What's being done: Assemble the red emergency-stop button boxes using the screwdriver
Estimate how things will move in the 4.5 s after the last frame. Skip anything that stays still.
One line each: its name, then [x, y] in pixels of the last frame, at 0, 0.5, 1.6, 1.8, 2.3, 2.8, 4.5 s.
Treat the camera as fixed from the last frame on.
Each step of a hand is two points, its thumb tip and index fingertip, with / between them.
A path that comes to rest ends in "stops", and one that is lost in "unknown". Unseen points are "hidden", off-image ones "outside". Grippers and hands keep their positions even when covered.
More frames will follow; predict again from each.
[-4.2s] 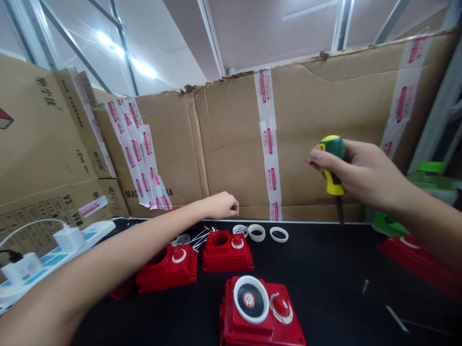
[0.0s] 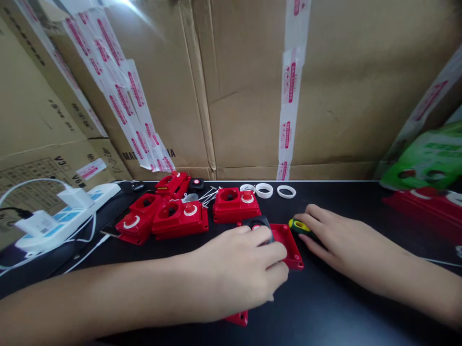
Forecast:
red box cover with lamp: [238, 316] [238, 316] [238, 316] [238, 316] [238, 316] [238, 316] [219, 291]
black square button plate: [258, 226] [258, 226] [258, 226] [258, 226] [262, 236] [215, 178] [196, 184]
left hand: [276, 289]/[277, 270] [275, 283]/[281, 288] [192, 188]/[195, 188] [202, 177]/[206, 180] [258, 234]/[255, 231] [215, 180]/[217, 180] [190, 279]/[212, 260]

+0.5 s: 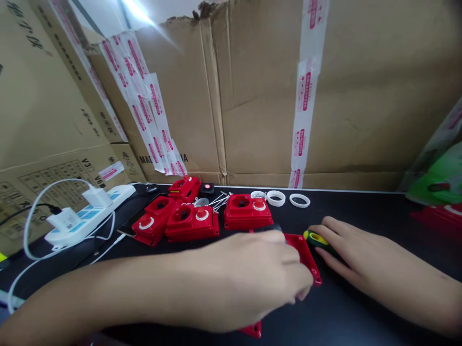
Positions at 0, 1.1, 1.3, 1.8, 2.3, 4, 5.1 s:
green and yellow screwdriver: [319, 240] [320, 243] [321, 243] [320, 243] [320, 243] [320, 242] [350, 254]
red box cover with lamp: [253, 329] [253, 329] [253, 329] [253, 329] [253, 329] [231, 299] outside
white plastic ring: hidden [214, 282] [214, 282] [214, 282] [214, 282] [214, 282] [291, 326]
black square button plate: [270, 229] [270, 229] [270, 229] [276, 246] [228, 184] [208, 189] [208, 189]
left hand: [291, 296]/[298, 302] [203, 192]/[206, 192] [214, 182]/[218, 185] [271, 243]/[268, 239] [227, 186]/[230, 185] [202, 284]/[224, 266] outside/[289, 307]
right hand: [318, 244]/[310, 237] [321, 248]/[309, 235] [320, 249]/[311, 236] [318, 248]/[309, 238] [317, 248]/[308, 238] [319, 251]/[307, 237] outside/[324, 340]

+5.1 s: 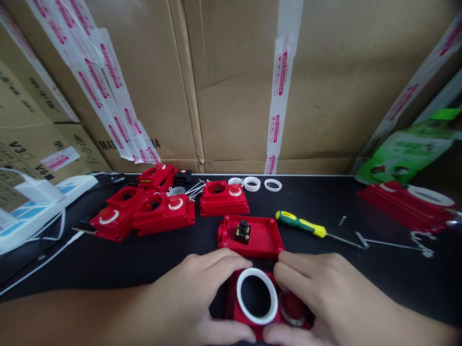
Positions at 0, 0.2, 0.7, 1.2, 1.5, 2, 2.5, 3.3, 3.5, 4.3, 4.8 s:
left hand: [249, 345]/[257, 280] outside/[263, 286] [254, 338]/[254, 282] [255, 340]/[257, 279] [256, 336]/[254, 287] [264, 340]/[252, 288] outside/[250, 284] [258, 327]/[247, 277] [262, 340]/[246, 276] outside/[254, 282] outside/[256, 268]
right hand: [259, 329]/[284, 302] outside/[292, 310] [254, 323]/[284, 296] [252, 344]/[277, 290] [250, 337]/[278, 297] [254, 335]/[279, 300] [262, 334]/[283, 298] [267, 306]/[279, 293] [270, 313]/[281, 292] [265, 326]/[284, 296] [271, 335]/[283, 292]

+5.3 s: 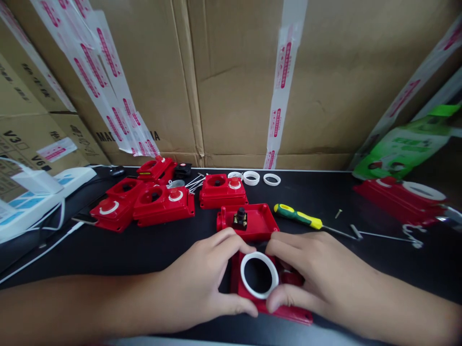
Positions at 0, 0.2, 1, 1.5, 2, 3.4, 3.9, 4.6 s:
left hand: [263, 323]/[254, 266] [262, 320]/[247, 265] [262, 322]/[261, 261] [261, 314]/[232, 270] [260, 311]/[255, 260] [259, 318]/[251, 260] [259, 314]/[247, 266] [249, 296]/[250, 292]
right hand: [258, 300]/[275, 276] [263, 286]/[272, 278] [256, 300]/[278, 273] [271, 265]/[278, 276] [259, 287]/[279, 275] [266, 291]/[274, 277] [268, 286]/[270, 273] [277, 274]/[270, 276]

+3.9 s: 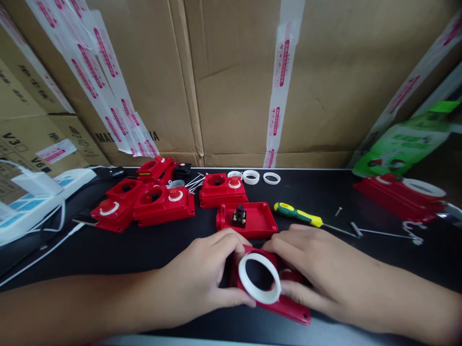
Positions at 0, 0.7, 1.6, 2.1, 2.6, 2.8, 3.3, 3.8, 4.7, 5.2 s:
red box cover with lamp: [274, 287] [273, 287] [269, 287] [270, 284] [265, 284] [273, 280] [251, 213] [252, 215] [224, 209] [225, 203]
red box base with switch: [248, 219] [248, 219] [248, 219] [248, 219] [248, 219] [248, 219] [248, 219] [252, 234] [225, 225] [225, 220]
white plastic ring: [259, 278] [258, 267] [265, 161] [269, 170] [273, 178] stops
left hand: [259, 312]/[247, 264] [249, 294]/[251, 290] [259, 162]/[260, 163] unknown
right hand: [269, 284]/[270, 271] [277, 272]/[270, 273] [276, 311]/[267, 270] [276, 315]/[268, 270] [287, 335]/[262, 264] [293, 314]/[265, 253] [266, 229]/[259, 208] [271, 232]/[257, 206] [360, 152]/[364, 155] [380, 171]/[387, 175]

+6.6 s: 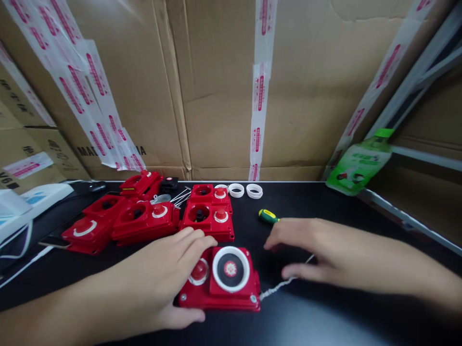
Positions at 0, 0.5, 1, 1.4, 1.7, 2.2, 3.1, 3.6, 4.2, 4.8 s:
assembled red emergency button box: [219, 279] [179, 270] [177, 268] [162, 260] [131, 276] [130, 261] stops
small metal hammer on string: [309, 260] [281, 259] [263, 253] [252, 254] [244, 255] [241, 256] [240, 265] stops
left hand: [196, 303]/[216, 247] [174, 284]/[184, 236] [233, 319]/[243, 303] [218, 279]/[220, 266] [201, 267]/[197, 272] [220, 287]/[224, 273] [229, 281]/[238, 259] [229, 261]/[229, 267] [234, 262]/[228, 263] [236, 255]/[224, 258]
right hand: [285, 272]/[269, 248] [304, 259]/[303, 265] [265, 261]/[277, 275] [265, 258]/[261, 268] [256, 258]/[255, 264] [254, 262]/[255, 269] [249, 262]/[251, 268] [246, 262]/[250, 269] [236, 270]/[237, 270] [246, 265]/[248, 268]

